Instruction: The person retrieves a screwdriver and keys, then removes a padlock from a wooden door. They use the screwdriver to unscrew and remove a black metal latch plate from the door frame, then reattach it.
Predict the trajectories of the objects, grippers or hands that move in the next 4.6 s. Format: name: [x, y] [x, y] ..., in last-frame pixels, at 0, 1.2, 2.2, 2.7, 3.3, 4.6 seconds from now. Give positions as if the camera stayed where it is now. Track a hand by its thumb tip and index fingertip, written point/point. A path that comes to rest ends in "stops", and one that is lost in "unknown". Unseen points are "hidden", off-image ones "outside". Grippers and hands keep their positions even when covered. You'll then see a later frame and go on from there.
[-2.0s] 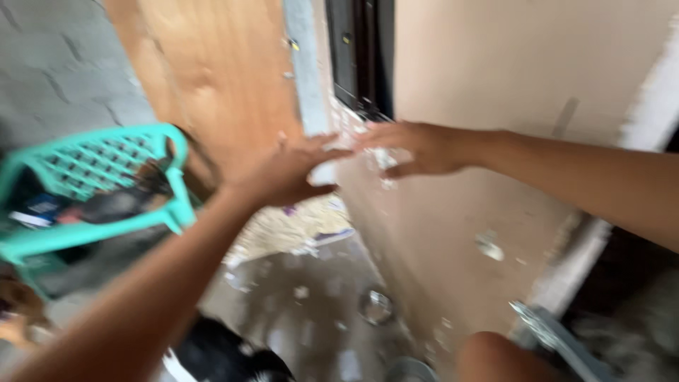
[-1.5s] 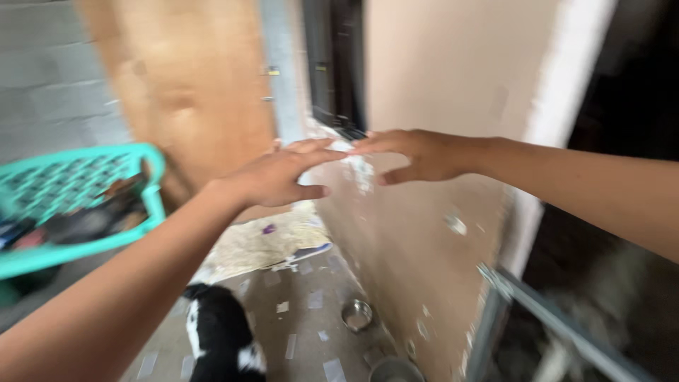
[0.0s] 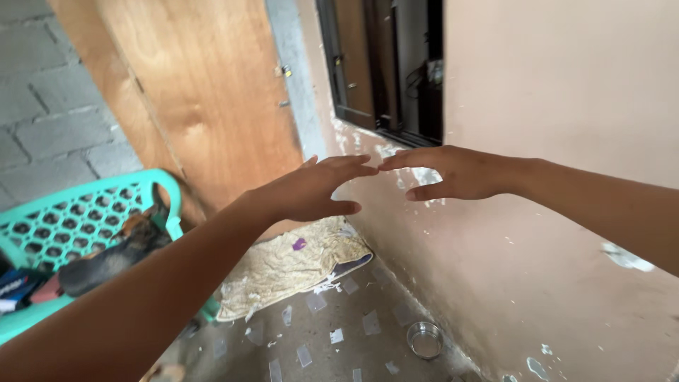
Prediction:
plywood door: [212, 106] [212, 106] [212, 106] [212, 106] [237, 97] [206, 106]
left hand: [355, 213]/[374, 172] [297, 184]/[301, 158] [285, 107]/[288, 97] [283, 93]/[286, 84] [281, 90]/[285, 79] [287, 105]/[276, 99]
right hand: [407, 199]/[384, 166] [323, 170]/[310, 155] [300, 100]/[295, 97] [291, 92]/[287, 90] [289, 89]/[287, 86] [279, 89]/[274, 90]

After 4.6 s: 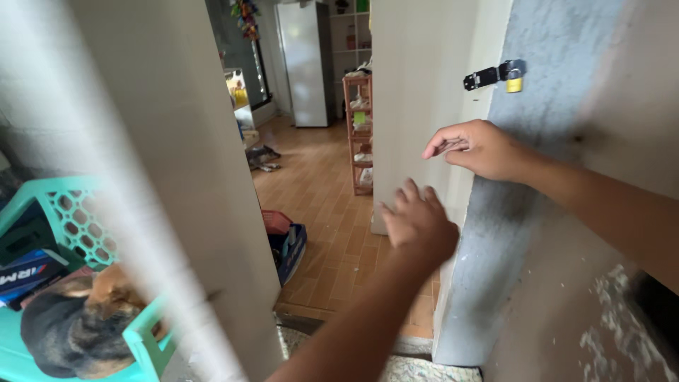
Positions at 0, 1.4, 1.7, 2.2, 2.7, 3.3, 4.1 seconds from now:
left hand: [447, 224]/[422, 185] [273, 103]/[273, 91] [261, 94]/[257, 86] [240, 97]/[232, 94] [226, 101]/[216, 100] [222, 102]/[216, 101] [211, 114]/[212, 120]
right hand: [448, 158]/[426, 157] [297, 95]/[294, 98] [276, 88]/[272, 91] [241, 97]/[237, 99] [223, 103]/[220, 106] [226, 122]/[223, 123] [199, 124]/[200, 127]

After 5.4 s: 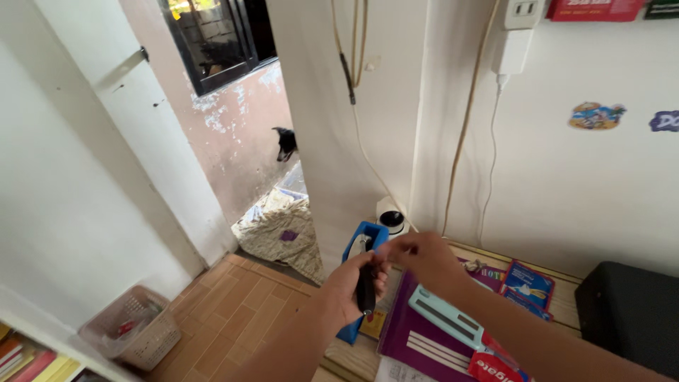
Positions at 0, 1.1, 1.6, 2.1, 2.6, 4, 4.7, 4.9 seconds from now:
black-handled screwdriver: [366, 278] [333, 281] [341, 271] [321, 269] [155, 242] [212, 83] [274, 54] [287, 49]
small dark screws: hidden hidden hidden [331, 256] hidden hidden hidden [291, 47]
left hand: [372, 251]/[377, 260] [335, 259]/[333, 271] [343, 243]/[366, 236] [315, 242]/[328, 234] [145, 217]/[168, 198] [209, 76]/[220, 68] [275, 47]/[281, 40] [291, 43]/[297, 38]
right hand: [391, 254]/[390, 251] [392, 280]/[395, 278] [387, 237]/[385, 233] [339, 254]/[325, 242] [143, 198]/[138, 192] [210, 65]/[209, 64] [274, 43]/[275, 40] [283, 42]/[290, 34]

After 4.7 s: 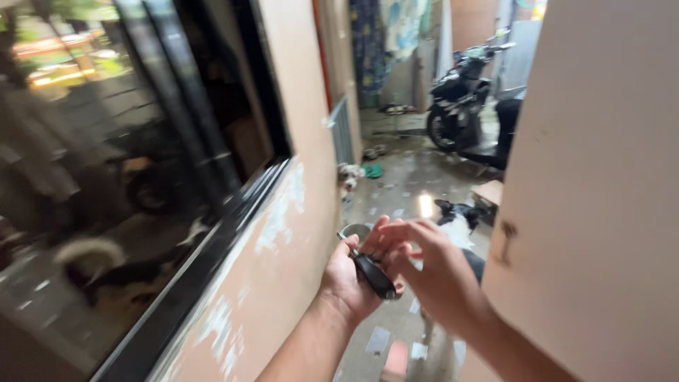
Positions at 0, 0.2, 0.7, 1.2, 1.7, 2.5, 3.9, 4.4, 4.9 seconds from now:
plywood door: [599, 191] [599, 191] [599, 191] outside outside outside hidden hidden hidden
black-handled screwdriver: [367, 267] [377, 216] [443, 192] [469, 257] outside outside [347, 137] [351, 106] [360, 100]
small dark screws: hidden [391, 209] [454, 193] [480, 263] outside hidden hidden [341, 129] hidden
left hand: [358, 233]/[390, 214] [384, 193]/[411, 181] [462, 175]/[489, 177] [507, 252]/[525, 269] outside outside [332, 132]/[346, 128] [332, 121]/[339, 118] [348, 98]/[354, 99]
right hand: [394, 251]/[386, 233] [392, 215]/[411, 185] [454, 208]/[501, 188] [421, 313]/[456, 327] outside [222, 367]/outside [356, 136]/[352, 134] [358, 106]/[351, 109] [370, 93]/[364, 96]

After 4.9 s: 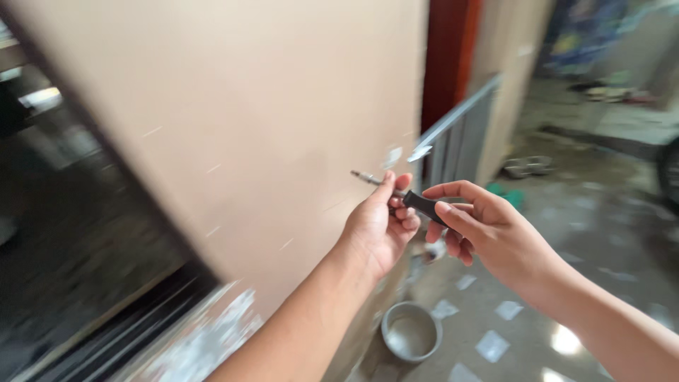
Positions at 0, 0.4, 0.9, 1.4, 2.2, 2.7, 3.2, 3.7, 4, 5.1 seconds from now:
black-handled screwdriver: [412, 199] [514, 134] [435, 146] [427, 160] [435, 162] [489, 136] [457, 91] [391, 73] [341, 55] [148, 57]
gray metal barred gate: [458, 154] [458, 154] [458, 154] [460, 162] [464, 165] [526, 173] [537, 159] stops
left hand: [387, 172]/[406, 180] [486, 122]/[496, 132] [445, 123]/[444, 140] [427, 141]/[424, 139] [442, 152]/[447, 152] [497, 124]/[508, 124] [459, 80]/[467, 76] [386, 59]/[390, 63] [331, 43]/[335, 48] [128, 45]/[127, 45]
right hand: [442, 203]/[423, 200] [566, 112]/[539, 127] [447, 153]/[445, 161] [414, 166]/[411, 169] [456, 164]/[452, 169] [589, 160]/[586, 164] [564, 100]/[560, 102] [409, 39]/[396, 43] [348, 26]/[339, 31] [136, 34]/[128, 39]

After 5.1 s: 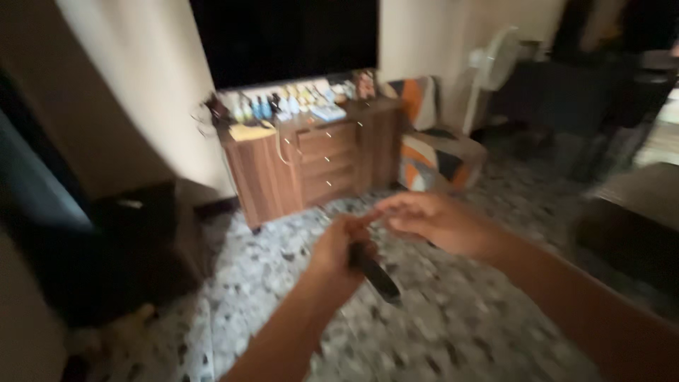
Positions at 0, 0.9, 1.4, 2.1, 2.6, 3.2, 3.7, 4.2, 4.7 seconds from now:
black-handled screwdriver: [366, 265] [358, 97] [337, 99] [314, 110] [310, 108] [284, 57] [260, 74] [172, 114] [8, 218]
bunch of keys with orange tag: hidden [331, 80] [323, 94] [314, 107] [313, 107] [281, 71] [260, 92] [185, 127] [33, 268]
left hand: [353, 217]/[377, 212] [337, 104]/[344, 106] [310, 88]/[313, 86] [305, 125]/[307, 125] [304, 121]/[306, 121] [270, 92]/[271, 88] [277, 92]/[271, 89] [219, 125]/[207, 127] [81, 272]/[74, 276]
right hand: [390, 218]/[378, 208] [357, 102]/[356, 105] [335, 103]/[337, 104] [313, 114]/[314, 112] [309, 112]/[309, 111] [283, 57]/[283, 59] [258, 71]/[259, 75] [175, 117]/[174, 117] [25, 229]/[10, 223]

